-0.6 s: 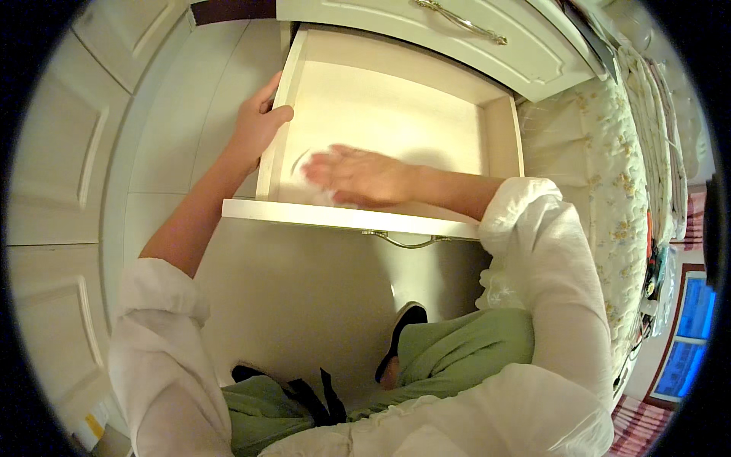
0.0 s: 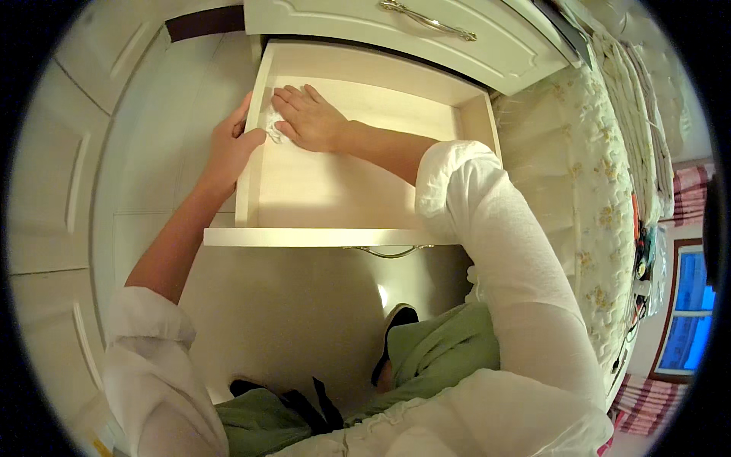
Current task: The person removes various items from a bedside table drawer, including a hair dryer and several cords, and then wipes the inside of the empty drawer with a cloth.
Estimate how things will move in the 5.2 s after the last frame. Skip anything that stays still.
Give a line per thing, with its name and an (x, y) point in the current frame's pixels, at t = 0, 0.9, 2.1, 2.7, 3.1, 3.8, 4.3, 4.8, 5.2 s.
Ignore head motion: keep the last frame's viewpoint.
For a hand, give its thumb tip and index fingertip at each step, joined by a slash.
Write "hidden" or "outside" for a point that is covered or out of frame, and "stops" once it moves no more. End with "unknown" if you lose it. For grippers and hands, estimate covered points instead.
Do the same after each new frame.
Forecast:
crumpled white cloth: (276, 123) (444, 159) (444, 168) (442, 134) (443, 137) (452, 221) (367, 177) (422, 188) (423, 160)
right hand: (286, 127)/(282, 102) (443, 167)/(450, 157) (440, 178)/(452, 155) (438, 144)/(446, 130) (442, 143)/(452, 132) (452, 224)/(465, 225) (356, 180)/(355, 188) (437, 203)/(412, 197) (432, 145)/(429, 147)

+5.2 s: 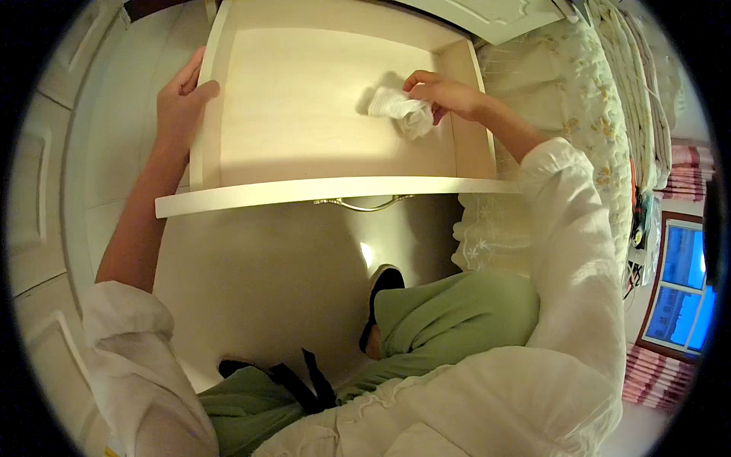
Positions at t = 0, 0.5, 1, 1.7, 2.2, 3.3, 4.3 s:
crumpled white cloth: (403, 111) (410, 122) (419, 58) (424, 59) (435, 171) hidden hidden
right hand: (413, 94)/(409, 97) (431, 149)/(413, 132) (436, 68)/(426, 60) (433, 80)/(431, 64) (441, 178)/(443, 171) unknown

